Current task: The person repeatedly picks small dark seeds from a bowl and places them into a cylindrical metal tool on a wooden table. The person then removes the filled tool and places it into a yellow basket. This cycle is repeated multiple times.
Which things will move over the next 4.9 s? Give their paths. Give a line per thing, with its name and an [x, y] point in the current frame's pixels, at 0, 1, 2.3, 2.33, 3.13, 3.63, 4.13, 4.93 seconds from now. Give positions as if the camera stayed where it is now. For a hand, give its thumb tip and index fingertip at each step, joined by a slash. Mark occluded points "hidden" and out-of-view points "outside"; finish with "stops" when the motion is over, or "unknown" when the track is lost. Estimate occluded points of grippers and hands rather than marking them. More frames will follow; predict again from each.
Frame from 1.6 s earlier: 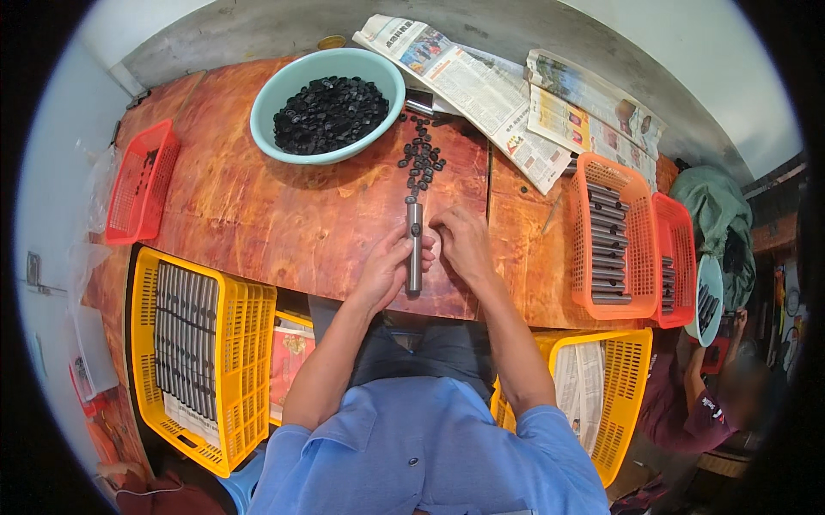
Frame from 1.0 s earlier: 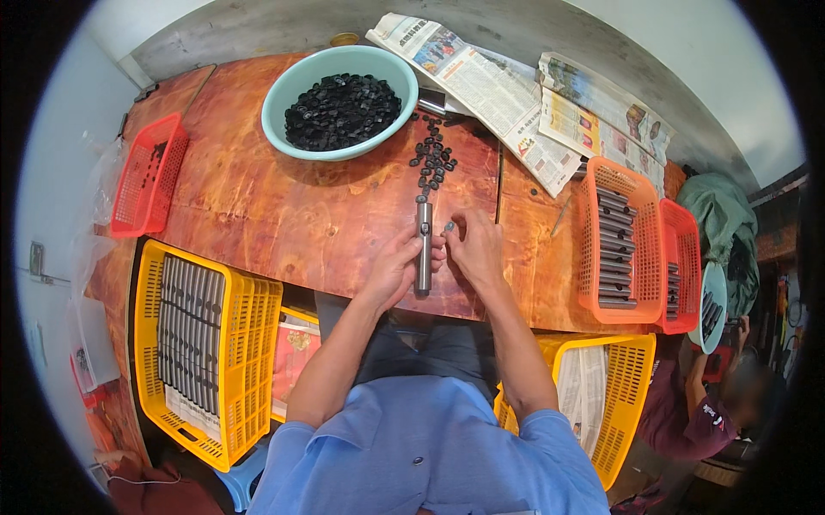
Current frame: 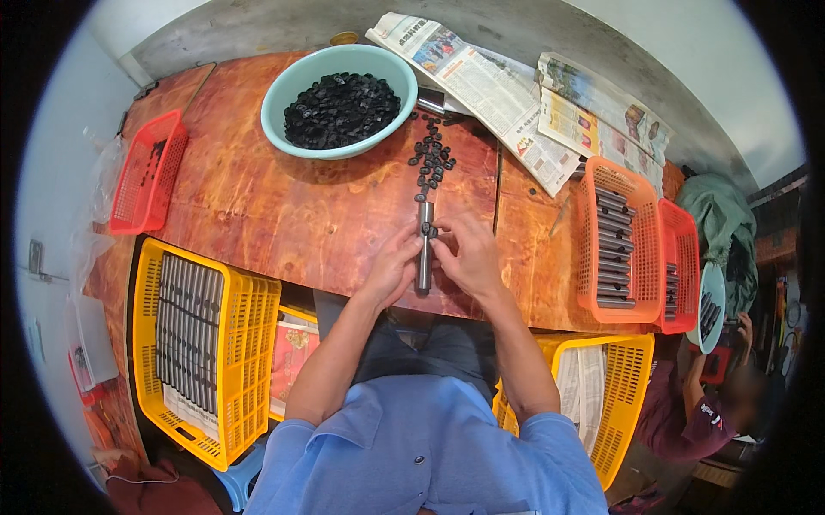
gray metal tube: [424, 247] [425, 276] [431, 232] [431, 232] [429, 238] [434, 246] [432, 238] [409, 234]
small black oval piece: [433, 233] hidden hidden hidden hidden hidden hidden [414, 215]
left hand: [422, 236]/[431, 220] [430, 247]/[443, 265] [436, 242]/[437, 221] [436, 243]/[437, 222] [438, 246]/[439, 226] [440, 252]/[439, 234] [437, 246]/[436, 229] [413, 213]/[422, 217]
right hand: [438, 239]/[440, 225] [443, 236]/[439, 231] [461, 225]/[455, 214] [461, 226]/[456, 215] [442, 190]/[453, 186] [449, 195]/[458, 196] [445, 193]/[457, 189] [470, 181]/[470, 188]

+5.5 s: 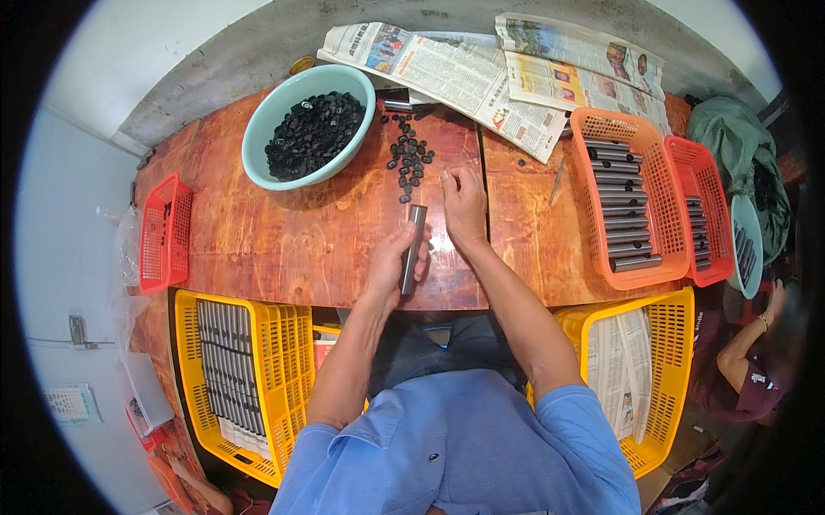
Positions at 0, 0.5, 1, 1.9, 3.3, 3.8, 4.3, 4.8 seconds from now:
small black oval piece: hidden hidden hidden hidden [453, 234] [444, 223] [434, 212] [424, 200]
left hand: [410, 221]/[429, 234] [401, 217]/[427, 226] [397, 216]/[422, 224] [395, 210]/[423, 224] [397, 223]/[412, 218] [396, 225]/[410, 219] [402, 226]/[414, 223] [404, 225]/[415, 215]
right hand: [446, 174]/[451, 180] [446, 175]/[450, 181] [445, 178]/[451, 181] [442, 179]/[449, 183] [460, 207]/[461, 203] [439, 207]/[438, 198] [438, 142]/[432, 139] [423, 143]/[420, 136]

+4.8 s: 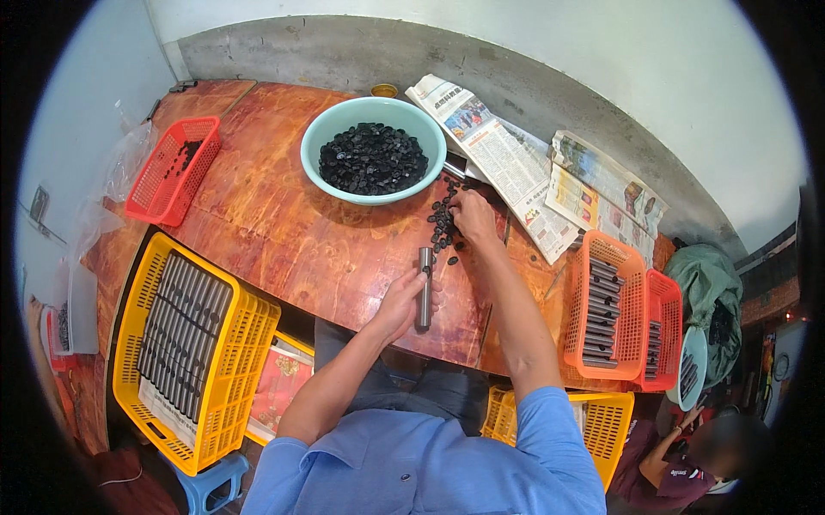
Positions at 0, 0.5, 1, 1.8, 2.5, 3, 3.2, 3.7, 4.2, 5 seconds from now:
gray metal tube: [424, 287] [424, 289] [424, 288] [424, 290] [427, 291] [425, 294] [425, 309] [424, 328] [437, 319] [440, 293]
small black oval piece: hidden hidden [490, 214] [484, 253] [433, 278] hidden hidden hidden hidden hidden
left hand: [424, 274]/[434, 269] [424, 274]/[433, 272] [423, 275]/[433, 272] [420, 278]/[432, 270] [424, 279]/[436, 266] [422, 277]/[434, 272] [426, 286]/[439, 299] [435, 303]/[444, 320] [442, 311]/[447, 321] [441, 301]/[445, 283]
right hand: [455, 209]/[454, 202] [451, 193]/[459, 189] [485, 217]/[490, 213] [483, 258]/[489, 249] [439, 286]/[442, 272] [435, 287]/[437, 275] [440, 285]/[444, 269] [443, 297]/[442, 287] [459, 290]/[460, 276] [464, 292]/[460, 283]

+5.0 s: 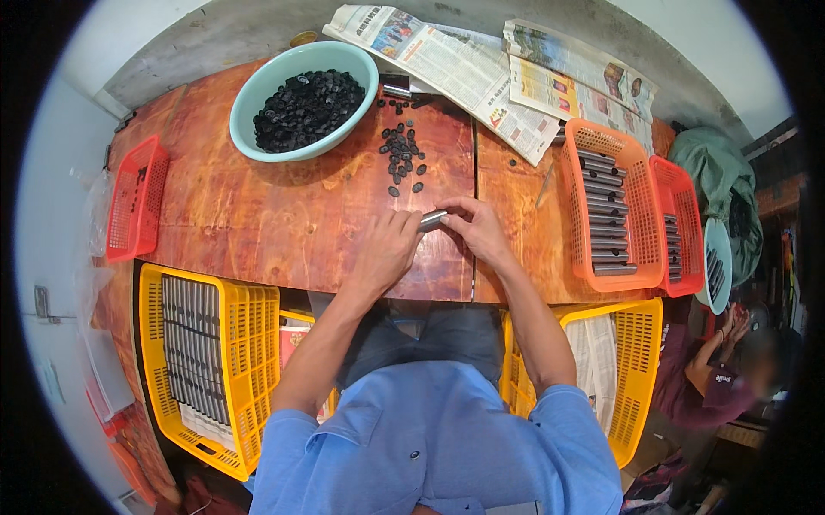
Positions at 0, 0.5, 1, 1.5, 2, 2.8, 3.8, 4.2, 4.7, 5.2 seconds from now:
gray metal tube: [418, 227] [417, 230] [417, 231] [418, 235] [418, 236] [407, 215] [407, 243] [402, 236] [394, 222] [384, 233]
left hand: [421, 236]/[419, 215] [422, 241]/[420, 221] [420, 242]/[417, 223] [422, 244]/[419, 227] [422, 246]/[421, 227] [418, 223]/[412, 206] [411, 215]/[423, 230] [402, 212]/[417, 219] [398, 215]/[396, 197] [373, 218]/[392, 222]
right hand: [444, 219]/[439, 210] [441, 210]/[441, 204] [429, 179]/[437, 178] [430, 188]/[438, 186] [430, 190]/[438, 190] [448, 172]/[450, 179] [445, 177]/[446, 184] [445, 178]/[446, 185] [409, 213]/[410, 203] [441, 214]/[443, 209]

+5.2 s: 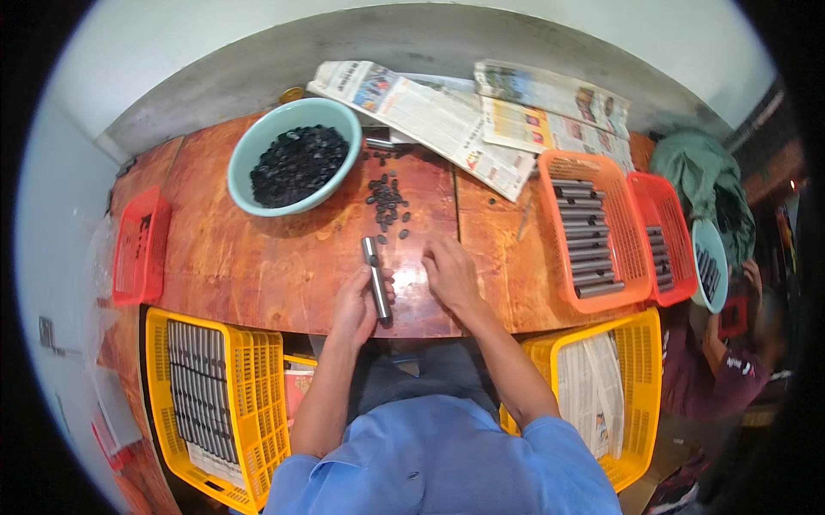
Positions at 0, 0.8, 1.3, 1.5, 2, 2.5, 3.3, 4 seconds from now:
gray metal tube: [376, 278] [382, 285] [382, 289] [380, 290] [380, 287] [385, 287] [402, 322] [414, 300]
small black oval piece: hidden hidden hidden hidden [439, 197] [383, 271] hidden hidden
left hand: [366, 265]/[383, 268] [372, 271]/[388, 274] [371, 275]/[387, 278] [370, 277]/[385, 279] [369, 273]/[387, 276] [375, 273]/[391, 265] [403, 291]/[417, 309] [418, 296]/[425, 300]
right hand: [428, 257]/[430, 252] [395, 177]/[390, 173] [437, 198]/[431, 190] [437, 210]/[434, 201] [438, 202]/[442, 194] [393, 278]/[391, 264] [407, 278]/[402, 272] [426, 263]/[425, 248]

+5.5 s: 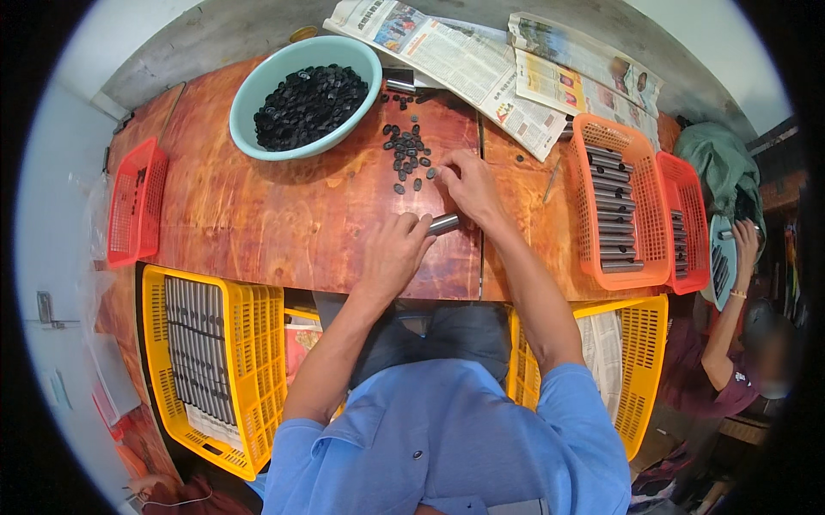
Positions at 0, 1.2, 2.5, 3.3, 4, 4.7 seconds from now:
gray metal tube: [423, 230] [423, 237] [243, 402] hidden hidden hidden
left hand: [431, 241]/[428, 221] [435, 244]/[433, 221] [248, 399]/[240, 396] [245, 404]/[244, 411] [227, 342]/[222, 336] [358, 237]/[351, 220]
right hand: [437, 169]/[443, 169] [439, 181]/[446, 181] [476, 145]/[478, 163] [459, 169]/[457, 178] [443, 180]/[444, 185] [443, 182]/[446, 186]

